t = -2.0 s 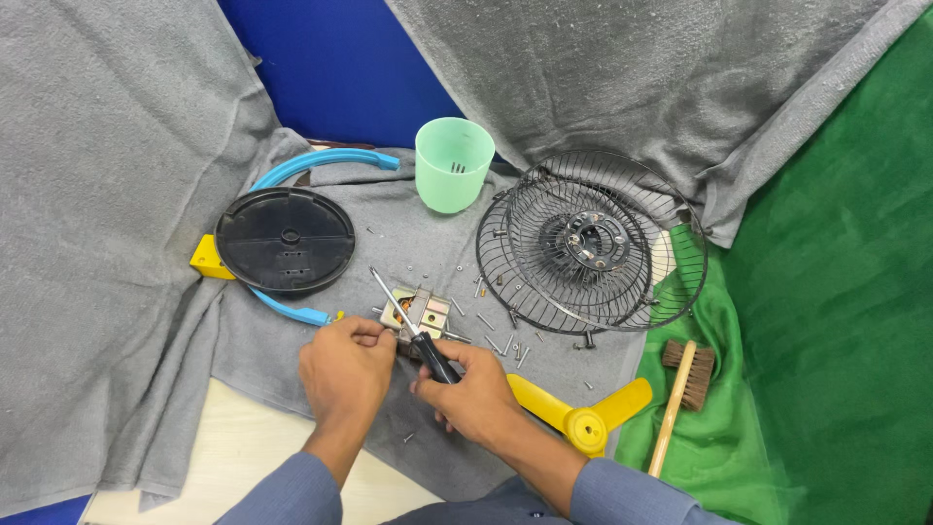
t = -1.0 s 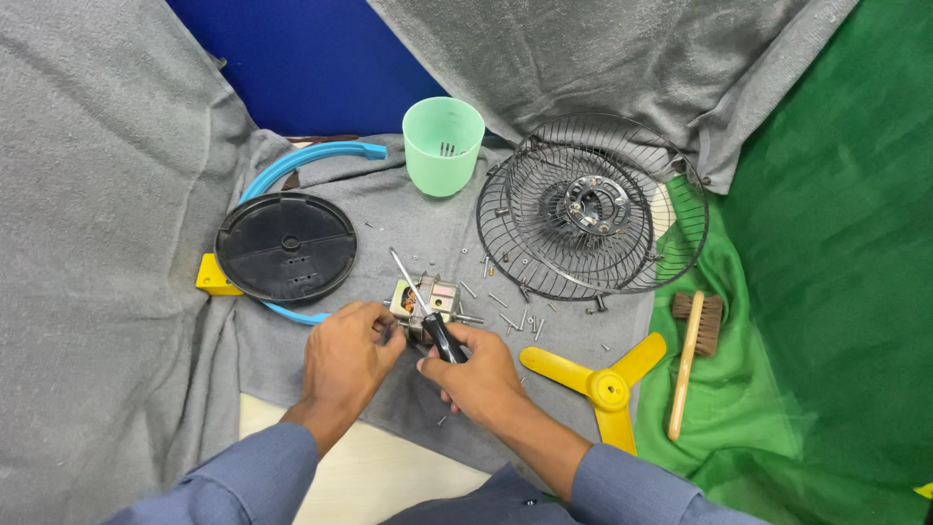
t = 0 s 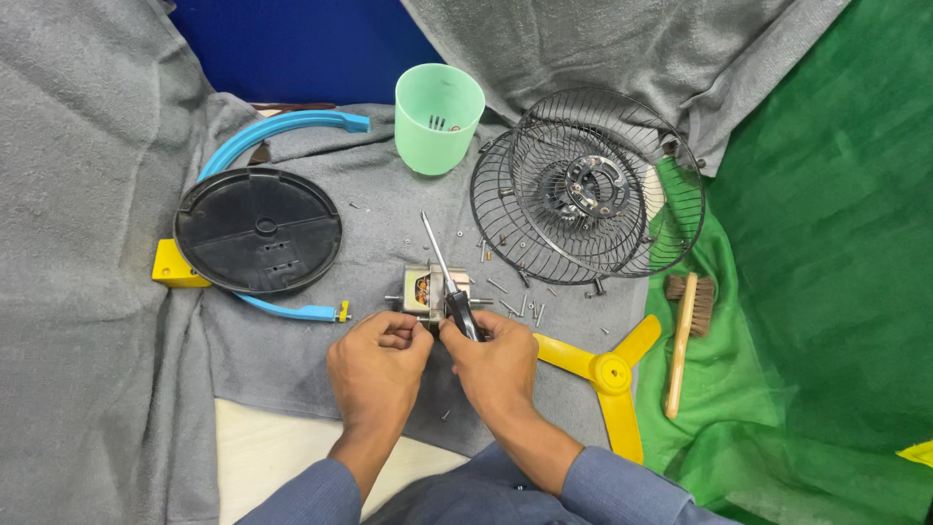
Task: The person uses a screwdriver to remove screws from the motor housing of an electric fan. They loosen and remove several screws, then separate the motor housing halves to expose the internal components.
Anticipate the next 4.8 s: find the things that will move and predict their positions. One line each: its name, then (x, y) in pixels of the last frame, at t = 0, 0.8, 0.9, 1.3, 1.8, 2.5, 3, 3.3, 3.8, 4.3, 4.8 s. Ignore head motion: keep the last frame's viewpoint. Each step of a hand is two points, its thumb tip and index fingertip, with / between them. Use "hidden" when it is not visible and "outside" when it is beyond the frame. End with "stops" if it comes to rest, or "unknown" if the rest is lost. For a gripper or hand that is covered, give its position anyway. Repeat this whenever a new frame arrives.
black-handled screwdriver: (453, 293) (460, 303) (463, 303) (453, 304) (489, 324) (498, 363) (490, 360) (486, 353) (480, 300) (496, 304) (498, 300)
metal fan motor: (434, 295) (431, 298) (432, 296) (424, 295) (421, 294) (417, 292) (414, 288) (413, 281) (433, 266) (436, 257) (441, 257)
long silver screw: (429, 321) (435, 325) (435, 324) (424, 321) (420, 318) (414, 313) (408, 308) (405, 295) (417, 250) (431, 244) (431, 242)
left hand: (421, 328)/(415, 327) (438, 337)/(418, 322) (438, 336)/(419, 321) (443, 331)/(408, 319) (416, 328)/(400, 306) (409, 325)/(391, 304) (399, 318)/(384, 302) (400, 306)/(380, 282) (415, 244)/(404, 233) (429, 243)/(416, 229) (433, 242)/(419, 227)
right hand: (445, 321)/(449, 327) (451, 340)/(451, 330) (451, 341)/(450, 328) (446, 343)/(440, 331) (500, 362)/(493, 334) (521, 404)/(519, 373) (510, 404)/(506, 364) (511, 400)/(505, 356) (504, 348)/(504, 303) (532, 333)/(530, 337) (516, 327)/(529, 310)

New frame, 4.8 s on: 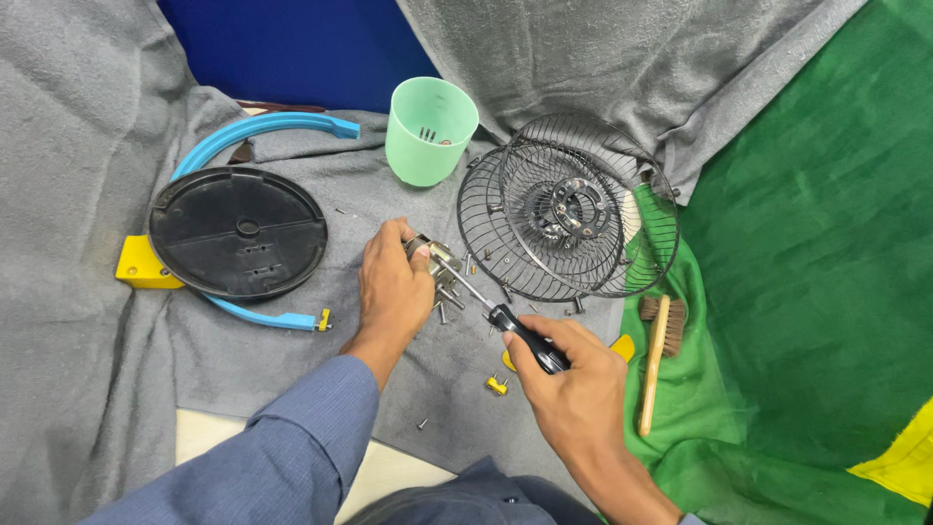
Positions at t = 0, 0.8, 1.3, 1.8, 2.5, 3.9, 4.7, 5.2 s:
black-handled screwdriver: (494, 311) (497, 309) (501, 306) (511, 300) (512, 310) (440, 262) (500, 252) (530, 236)
metal fan motor: (432, 265) (432, 265) (435, 262) (438, 265) (437, 268) (415, 295) stops
long silver screw: (429, 251) (430, 250) (433, 248) (436, 251) (435, 252) hidden (456, 279) (471, 275)
left hand: (424, 250)/(409, 234) (422, 253)/(409, 234) (427, 252)/(411, 235) (432, 254)/(416, 241) (429, 254)/(412, 240) (367, 258)/(366, 252) (418, 289)/(390, 250) (416, 290)/(400, 272)
right hand: (512, 338)/(525, 320) (517, 340)/(526, 319) (520, 338)/(529, 311) (563, 309)/(534, 322) (535, 352)/(543, 328) (442, 295)/(450, 283) (476, 289)/(472, 285) (485, 292)/(500, 270)

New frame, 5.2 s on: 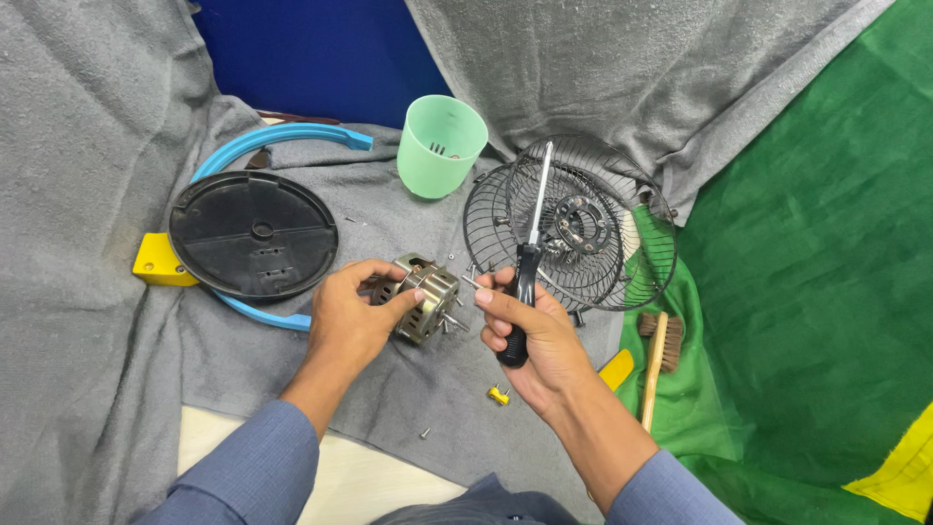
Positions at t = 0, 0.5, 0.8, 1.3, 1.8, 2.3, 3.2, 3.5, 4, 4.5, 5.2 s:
black-handled screwdriver: (531, 246) (548, 283) (545, 299) (467, 285) (455, 287) (490, 285) (425, 310) (410, 308) (406, 317) stops
metal fan motor: (420, 298) (413, 307) (406, 318) (406, 322) (406, 327) (406, 327) (397, 324) (398, 321) (401, 322) stops
long silver screw: (472, 283) (498, 311) (496, 330) hidden hidden hidden hidden hidden hidden hidden hidden
left hand: (418, 297)/(403, 278) (402, 315)/(391, 300) (395, 347)/(379, 333) (393, 351)/(378, 336) (362, 283)/(362, 290) (378, 275)/(381, 272) (371, 328)/(366, 313) (369, 326)/(370, 313) (375, 335)/(377, 321) (373, 332)/(379, 309) (385, 336)/(377, 323)
right hand: (486, 299)/(501, 279) (503, 324)/(518, 310) (503, 339)/(517, 328) (462, 327)/(473, 326) (454, 324)/(465, 323) (472, 328)/(478, 326) (415, 358)/(424, 353) (409, 359)/(418, 353) (409, 362)/(418, 354) (408, 358)/(419, 352) (407, 365)/(412, 350)

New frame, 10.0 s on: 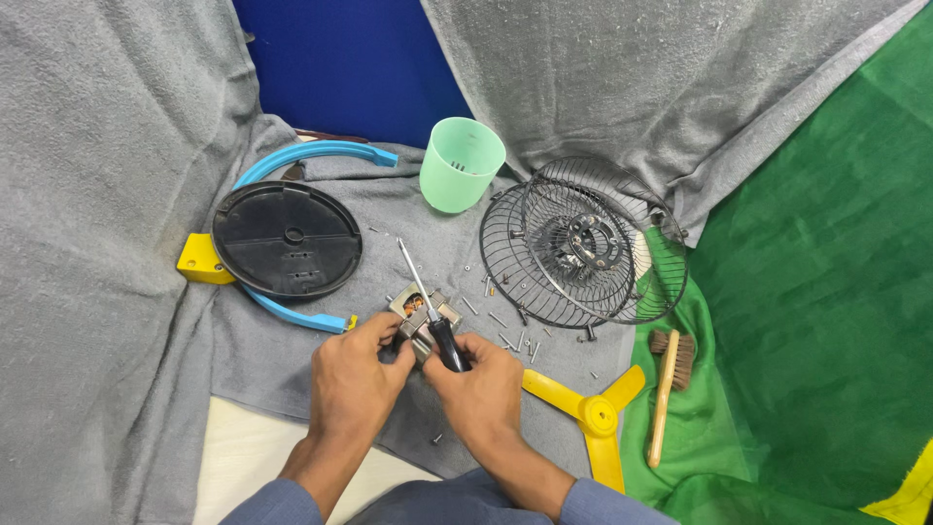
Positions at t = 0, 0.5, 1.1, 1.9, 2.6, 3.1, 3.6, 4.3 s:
black-handled screwdriver: (436, 319) (425, 320) (445, 320) (457, 327) (449, 330) (445, 332) (450, 331) (442, 333)
left hand: (411, 342)/(397, 318) (401, 345)/(396, 321) (406, 342)/(406, 325) (408, 343)/(404, 332) (415, 350)/(410, 333) (404, 340)/(400, 329) (408, 353)/(399, 339) (427, 358)/(403, 332)
right hand: (431, 355)/(440, 353) (425, 355)/(432, 349) (435, 356)/(443, 351) (434, 365)/(439, 357) (427, 365)/(430, 359) (423, 371)/(424, 354) (428, 367)/(432, 356) (428, 373)/(423, 361)

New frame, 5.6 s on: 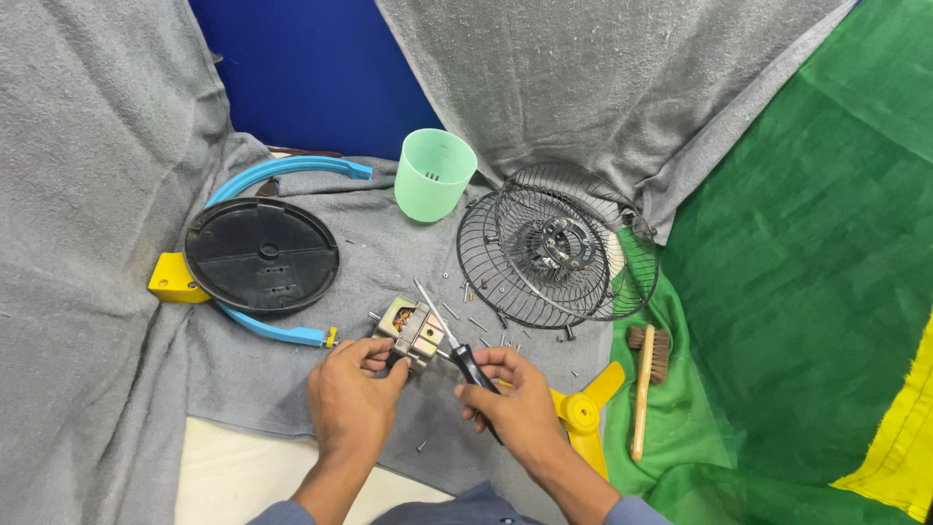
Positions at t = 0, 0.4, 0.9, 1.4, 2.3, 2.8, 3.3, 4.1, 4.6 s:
black-handled screwdriver: (456, 346) (484, 403) (491, 402) (489, 400) (489, 402) stops
right hand: (460, 391)/(469, 362) (507, 432)/(502, 407) (515, 433)/(509, 405) (514, 432)/(508, 404) (514, 433)/(507, 404) (534, 433)/(530, 408) (525, 435)/(526, 423) (526, 442)/(533, 422) (525, 431)/(528, 440)

